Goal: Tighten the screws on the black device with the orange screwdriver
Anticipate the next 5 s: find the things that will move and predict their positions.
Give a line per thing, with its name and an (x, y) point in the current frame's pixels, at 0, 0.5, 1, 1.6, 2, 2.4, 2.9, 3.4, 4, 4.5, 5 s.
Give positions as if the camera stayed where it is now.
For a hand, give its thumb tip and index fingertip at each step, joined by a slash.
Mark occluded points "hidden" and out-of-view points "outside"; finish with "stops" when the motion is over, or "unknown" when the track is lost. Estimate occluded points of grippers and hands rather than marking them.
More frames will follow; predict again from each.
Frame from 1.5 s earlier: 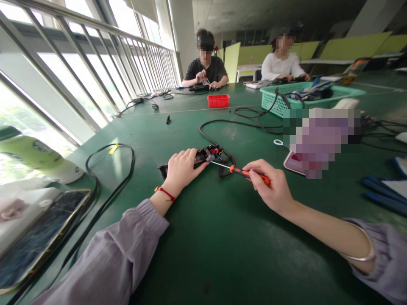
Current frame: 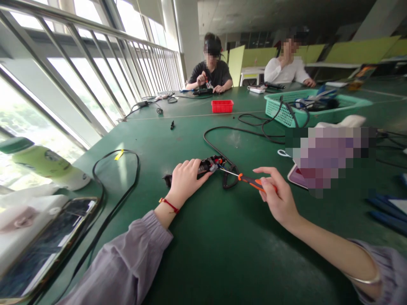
right hand: (261, 180)/(255, 175) (265, 176)/(256, 171) (259, 181)/(255, 176) (258, 186)/(261, 173) (256, 187)/(259, 175) (257, 188)/(259, 177) (253, 190)/(255, 183) (253, 189)/(253, 180) (256, 186)/(258, 176) (257, 190)/(260, 177) (254, 188)/(251, 184)

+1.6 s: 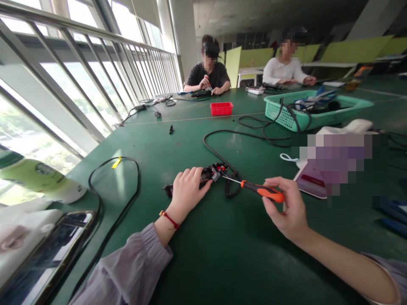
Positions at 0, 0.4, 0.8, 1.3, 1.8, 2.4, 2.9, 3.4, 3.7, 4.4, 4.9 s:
orange and black screwdriver: (252, 187) (252, 190) (254, 190) (253, 195) (253, 196) (255, 190) (253, 193) (253, 197) (252, 195) (246, 205) (240, 212)
black corded device: (197, 180) (197, 180) (198, 180) (198, 180) (198, 180) (198, 181) (198, 180) (199, 181) (198, 180) (195, 182) (161, 191)
left hand: (209, 180)/(201, 174) (209, 181)/(202, 175) (210, 181)/(202, 176) (210, 181)/(202, 176) (210, 181)/(202, 176) (210, 181)/(202, 176) (210, 181)/(202, 176) (210, 181)/(202, 176) (210, 181)/(202, 176) (205, 183)/(200, 174) (172, 190)/(164, 182)
right hand: (264, 197)/(268, 183) (263, 198)/(266, 185) (264, 199)/(265, 187) (260, 201)/(261, 194) (260, 200)/(259, 190) (263, 197)/(265, 186) (264, 201)/(267, 188) (260, 199)/(257, 194) (261, 203)/(259, 195) (246, 222)/(236, 210) (244, 227)/(232, 220)

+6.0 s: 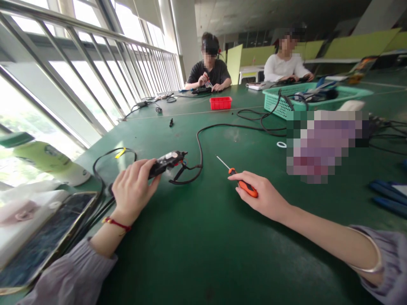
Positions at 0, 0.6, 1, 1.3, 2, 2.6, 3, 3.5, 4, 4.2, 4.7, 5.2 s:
orange and black screwdriver: (237, 177) (242, 169) (241, 171) (241, 171) (241, 170) (242, 173) (237, 184) (235, 186) (235, 186) (235, 183) stops
black corded device: (151, 171) (196, 160) (196, 161) (196, 161) (196, 161) (196, 161) (194, 158) stops
left hand: (158, 173)/(154, 161) (204, 163)/(201, 153) (141, 176)/(154, 168) (143, 185)/(152, 171) (196, 185)/(198, 183) (212, 172)/(213, 173) (204, 169)/(206, 171) (208, 173)/(211, 172) (209, 173)/(215, 169) (210, 172)/(217, 167) (214, 173)/(216, 172) (212, 174)/(212, 175)
right hand: (238, 190)/(229, 182) (242, 181)/(237, 175) (242, 183)/(236, 176) (242, 183)/(235, 175) (242, 183)/(235, 176) (243, 185)/(234, 180) (240, 199)/(232, 196) (238, 202)/(231, 196) (238, 202)/(230, 196) (238, 198)/(231, 194) (240, 192)/(233, 188) (237, 194)/(231, 190)

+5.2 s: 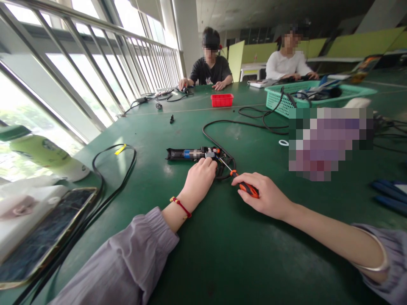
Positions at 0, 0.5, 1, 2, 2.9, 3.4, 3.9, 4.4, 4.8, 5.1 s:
left hand: (213, 171)/(213, 172) (211, 169)/(216, 165) (206, 154)/(208, 154) (207, 154)/(207, 150) (213, 154)/(220, 147) (216, 155)/(218, 149) (216, 157)/(220, 151) (216, 158)/(221, 153) (217, 158)/(219, 156) (208, 156)/(204, 144)
right hand: (239, 192)/(233, 188) (239, 194)/(233, 188) (238, 193)/(231, 187) (237, 195)/(231, 190) (237, 196)/(231, 189) (237, 196)/(231, 189) (238, 195)/(232, 190) (237, 196)/(231, 190) (238, 195)/(231, 185) (246, 184)/(239, 176)

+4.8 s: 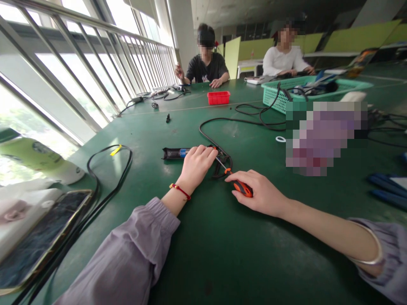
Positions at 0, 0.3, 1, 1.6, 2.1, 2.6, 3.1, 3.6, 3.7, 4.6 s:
orange and black screwdriver: (233, 177) (237, 170) (235, 170) (239, 171) (238, 171) (238, 171) (238, 172) (244, 171) stops
black corded device: (190, 153) (191, 153) (190, 157) (190, 159) (190, 158) (190, 158) (191, 158) (198, 157) stops
left hand: (214, 156)/(215, 155) (204, 154)/(200, 143) (205, 162)/(195, 153) (205, 163)/(194, 155) (205, 162)/(194, 154) (205, 162)/(194, 155) (205, 162)/(195, 155) (209, 161)/(202, 154) stops
right hand: (235, 193)/(227, 183) (242, 182)/(235, 174) (241, 181)/(232, 173) (243, 181)/(237, 173) (242, 180)/(236, 173) (242, 182)/(237, 173) (248, 180)/(238, 170) (254, 180)/(248, 171) (255, 178)/(245, 173) (255, 183)/(253, 168)

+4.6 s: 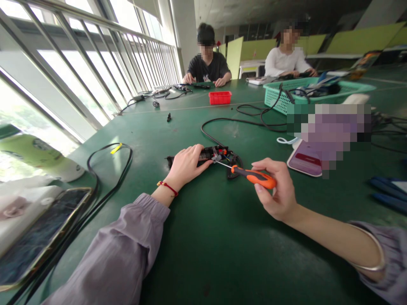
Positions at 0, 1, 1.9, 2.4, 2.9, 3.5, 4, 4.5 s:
orange and black screwdriver: (244, 173) (240, 170) (243, 168) (241, 168) (239, 169) (236, 158) (240, 157) (237, 163)
black corded device: (198, 157) (196, 158) (194, 159) (191, 162) stops
left hand: (211, 161)/(203, 153) (210, 160)/(200, 153) (210, 160)/(201, 149) (206, 161)/(198, 151) (201, 162)/(197, 149) stops
right hand: (256, 184)/(254, 169) (250, 184)/(249, 169) (253, 176)/(255, 162) (252, 176)/(253, 162) (250, 177)/(250, 162) (243, 159)/(239, 152) (247, 154)/(250, 142) (246, 171)/(247, 158)

